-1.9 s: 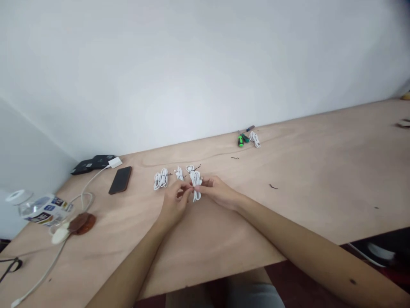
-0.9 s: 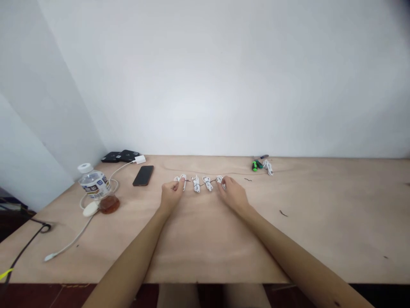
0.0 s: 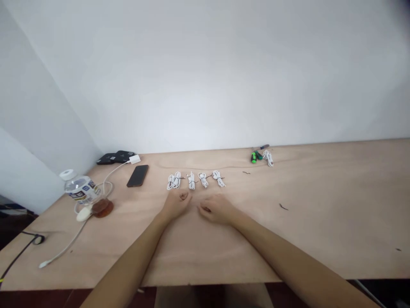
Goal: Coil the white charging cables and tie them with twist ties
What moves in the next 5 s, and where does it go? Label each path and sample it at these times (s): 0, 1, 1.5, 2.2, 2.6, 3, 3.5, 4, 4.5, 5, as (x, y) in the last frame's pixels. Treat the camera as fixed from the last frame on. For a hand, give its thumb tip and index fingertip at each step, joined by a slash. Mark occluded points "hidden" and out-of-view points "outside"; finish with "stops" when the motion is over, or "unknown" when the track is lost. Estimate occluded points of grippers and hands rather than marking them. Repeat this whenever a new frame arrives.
white charging cable: (170, 182) (168, 172) (197, 191) (201, 195) (198, 191) stops
left hand: (188, 193)/(178, 199) (176, 175)/(174, 175) (201, 193)/(204, 189) (204, 199)/(205, 198) (201, 194)/(204, 187) (202, 198)/(205, 188) (202, 197)/(203, 189) (202, 197)/(204, 189) (199, 192)/(198, 184) (201, 194)/(199, 186)
right hand: (200, 208)/(208, 215) (200, 202)/(208, 209) (207, 199)/(202, 194) (207, 198)/(211, 202) (206, 196)/(202, 192) (206, 200)/(203, 203) (209, 200)/(203, 200) (206, 196)/(206, 198) (204, 194)/(204, 197) (206, 192)/(204, 195)

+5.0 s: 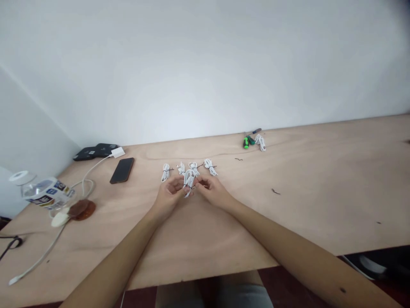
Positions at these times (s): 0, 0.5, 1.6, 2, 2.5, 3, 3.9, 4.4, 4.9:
white charging cable: (189, 182) (188, 182) (185, 180) (187, 181) (192, 181) (194, 190) (193, 190) (195, 200) (187, 178)
black twist tie: (189, 187) (189, 188) (187, 185) (189, 186) (190, 187) (191, 195) (189, 194) (209, 190) (204, 194)
left hand: (190, 188)/(189, 179) (190, 189)/(189, 179) (188, 188)/(188, 176) (189, 189)/(189, 178) (191, 190)/(192, 181) (192, 198)/(189, 184) (187, 197)/(186, 195) (190, 206)/(191, 200) (183, 186)/(184, 179)
right hand: (197, 185)/(194, 188) (194, 184)/(194, 189) (194, 184)/(193, 184) (195, 190)/(195, 192) (196, 189)/(193, 193) (197, 194)/(198, 194) (194, 195)/(191, 194) (203, 187)/(204, 187) (199, 187)/(197, 183)

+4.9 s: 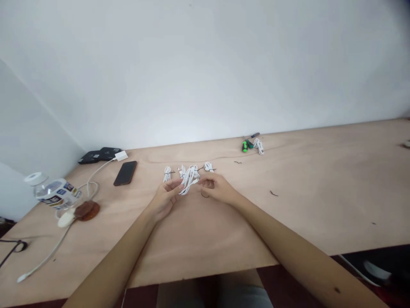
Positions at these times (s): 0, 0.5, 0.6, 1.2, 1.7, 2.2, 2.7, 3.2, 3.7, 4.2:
white charging cable: (188, 180) (193, 193) (193, 194) (191, 197) (183, 208) (196, 216) (207, 220) (209, 218) (204, 219) (205, 219)
left hand: (184, 187)/(185, 181) (188, 190)/(190, 187) (187, 189)/(189, 187) (186, 202)/(193, 199) (163, 211)/(174, 205) (145, 220)/(150, 213) (143, 231)/(142, 227) (198, 248)/(201, 247) (201, 250)/(203, 249) (202, 252)/(206, 251)
right hand: (199, 189)/(197, 185) (196, 185)/(195, 186) (197, 184)/(195, 184) (194, 198)/(194, 200) (196, 207)/(194, 209) (251, 198)/(246, 203) (276, 218)/(279, 212) (218, 245)/(217, 242) (215, 249)/(205, 240) (213, 253)/(210, 252)

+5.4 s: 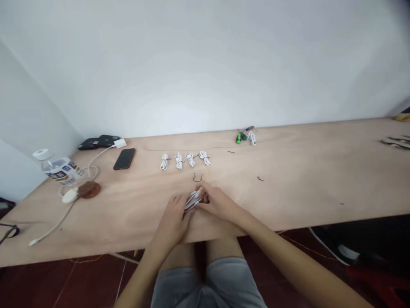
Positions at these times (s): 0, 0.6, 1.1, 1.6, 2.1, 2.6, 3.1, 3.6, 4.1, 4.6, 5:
white charging cable: (193, 200) (187, 191) (188, 172) (192, 178) (181, 159) (180, 161) (191, 171) (191, 174) (187, 168) (186, 165) (187, 163)
black twist tie: (197, 178) (197, 178) (197, 178) (197, 178) (197, 178) (195, 161) (192, 164) (188, 166) (183, 173) stops
left hand: (192, 208)/(195, 194) (191, 187)/(195, 186) (192, 168)/(191, 168) (194, 170)/(194, 182) (183, 160)/(182, 170) (181, 163)/(182, 171) (189, 175)/(188, 179) (190, 177)/(187, 183) (184, 171)/(186, 179) (183, 165)/(183, 176) (185, 164)/(180, 174)
right hand: (198, 205)/(194, 193) (188, 179)/(191, 184) (191, 167)/(187, 160) (191, 165)/(198, 174) (200, 166)/(201, 171) (195, 164)/(196, 169) (192, 162)/(192, 166) (190, 164)/(193, 170) (188, 170)/(185, 176) (186, 173)/(186, 174) (186, 172)/(187, 172)

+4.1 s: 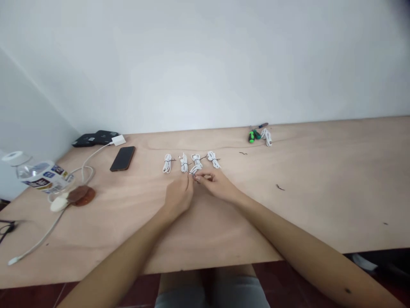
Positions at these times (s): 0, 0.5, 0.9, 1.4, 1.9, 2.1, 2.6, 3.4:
white charging cable: (194, 173) (194, 171) (197, 167) (198, 168) (202, 167) (202, 168) (202, 172) (198, 175)
black twist tie: (190, 178) (191, 179) (190, 177) (191, 177) (194, 177) (196, 177) stops
left hand: (191, 177)/(193, 185) (190, 170)/(190, 183) (192, 169)/(187, 180) (193, 168)/(187, 181) (198, 170)/(197, 183) (201, 174)/(202, 173) stops
right hand: (196, 177)/(192, 183) (194, 181)/(193, 181) (193, 180)/(194, 179) (194, 177)/(197, 173) (200, 173)/(200, 180) (202, 174)/(202, 180) (203, 175)/(203, 180) (202, 177)/(200, 179)

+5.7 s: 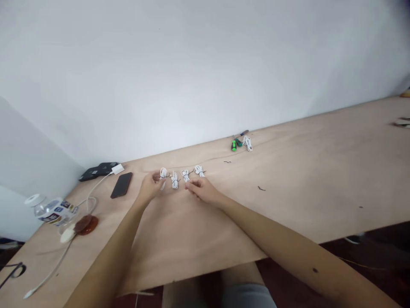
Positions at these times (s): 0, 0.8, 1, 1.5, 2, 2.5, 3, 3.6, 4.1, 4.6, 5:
white charging cable: (163, 177) (175, 193) (173, 193) (176, 194) (177, 195) (179, 199) (183, 204) (178, 199) (180, 194) (180, 196) (177, 208)
black twist tie: (167, 176) (179, 194) (178, 193) (180, 195) (179, 194) (182, 195) (187, 188) hidden hidden hidden (192, 188)
left hand: (168, 180)/(166, 174) (179, 195)/(180, 190) (177, 193)/(177, 187) (181, 195)/(180, 190) (178, 194)/(178, 188) (184, 197)/(182, 185) (189, 208)/(187, 187) (175, 193)/(183, 190) (180, 201)/(186, 194) (178, 192)/(179, 202) (175, 198)/(170, 214)
right hand: (185, 186)/(186, 190) (183, 194)/(188, 201) (186, 187)/(186, 187) (183, 193)/(182, 195) (184, 191)/(186, 193) (185, 194)/(184, 197) (192, 179)/(193, 182) (187, 199)/(181, 197) (185, 190)/(187, 196) (182, 199)/(180, 186) (198, 200)/(190, 194)

